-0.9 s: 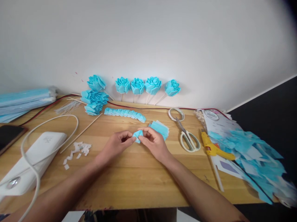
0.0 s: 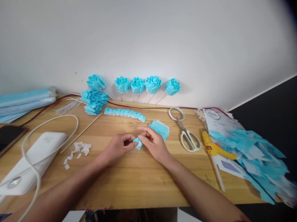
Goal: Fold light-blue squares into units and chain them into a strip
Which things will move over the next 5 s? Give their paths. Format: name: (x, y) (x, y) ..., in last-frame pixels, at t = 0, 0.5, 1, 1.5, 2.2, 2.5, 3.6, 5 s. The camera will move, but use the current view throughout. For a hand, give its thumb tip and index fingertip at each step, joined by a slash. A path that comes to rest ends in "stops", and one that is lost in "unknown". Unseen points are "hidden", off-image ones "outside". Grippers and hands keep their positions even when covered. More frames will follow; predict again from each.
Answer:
folded light-blue petal unit: (138, 143) (138, 142) (136, 136) (134, 134) (135, 135) (135, 136) (134, 137) (136, 134)
left hand: (138, 143)/(135, 146) (137, 142)/(134, 146) (136, 137)/(133, 142) (135, 138)/(128, 142) (135, 138)/(130, 143) (137, 140)/(134, 143) (136, 140)/(132, 145) (134, 137)/(131, 141)
right hand: (139, 136)/(137, 129) (139, 136)/(137, 129) (139, 138)/(138, 129) (141, 137)/(139, 138) (141, 136)/(139, 130) (139, 140)/(136, 131) (139, 138)/(136, 129) (139, 139)/(137, 126)

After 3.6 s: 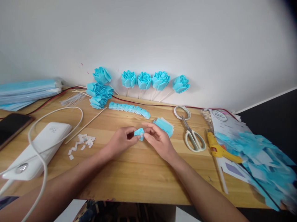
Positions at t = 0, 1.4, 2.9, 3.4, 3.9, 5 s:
left hand: (140, 136)/(136, 140) (139, 133)/(135, 137) (140, 135)/(137, 139) (140, 134)/(137, 139) (140, 134)/(138, 138) (139, 129)/(137, 133)
right hand: (144, 134)/(141, 125) (144, 135)/(143, 122) (145, 134)/(143, 136) stops

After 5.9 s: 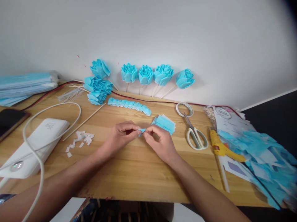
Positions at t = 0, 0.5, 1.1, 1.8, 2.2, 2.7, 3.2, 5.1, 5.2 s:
folded light-blue petal unit: (142, 131) (140, 132) (141, 135) (139, 133) (139, 134) (139, 135) (139, 135) hidden (140, 138)
right hand: (145, 134)/(146, 138) (145, 133)/(143, 137) (145, 134)/(143, 125) (145, 133)/(144, 134) (144, 134)/(143, 135) (145, 133)/(143, 137) (145, 133)/(143, 137) (88, 118)/(79, 119) (105, 107)/(95, 102)

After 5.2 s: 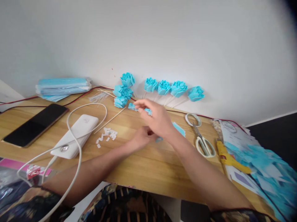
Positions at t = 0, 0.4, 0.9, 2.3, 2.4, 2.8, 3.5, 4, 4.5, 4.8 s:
folded light-blue petal unit: (159, 139) (157, 128) (159, 127) (157, 128) (157, 128) (157, 128) (157, 128) (156, 128) (157, 128) (159, 126)
left hand: (161, 130)/(159, 132) (158, 127)/(153, 131) (158, 126)/(156, 128) (158, 131)/(155, 135) stops
right hand: (140, 110)/(133, 105) (165, 123)/(161, 117) (162, 129)/(160, 119) (161, 132)/(159, 134) (161, 132)/(159, 134) (161, 131)/(159, 134) (162, 132)/(159, 135) (161, 132)/(158, 134) (161, 133)/(158, 134) (170, 127)/(168, 123)

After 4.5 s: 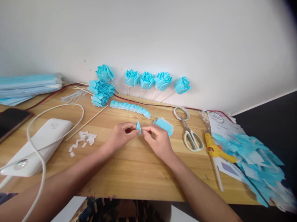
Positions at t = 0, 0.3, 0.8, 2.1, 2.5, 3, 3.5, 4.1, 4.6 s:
right hand: (144, 132)/(140, 133) (153, 124)/(151, 120) (145, 130)/(144, 118) (143, 130)/(145, 134) (143, 131)/(143, 134) stops

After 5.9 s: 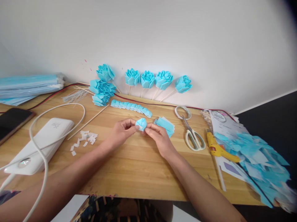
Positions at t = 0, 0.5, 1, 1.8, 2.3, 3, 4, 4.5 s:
small white tape backing strip: hidden hidden hidden hidden hidden hidden (143, 126) (114, 118)

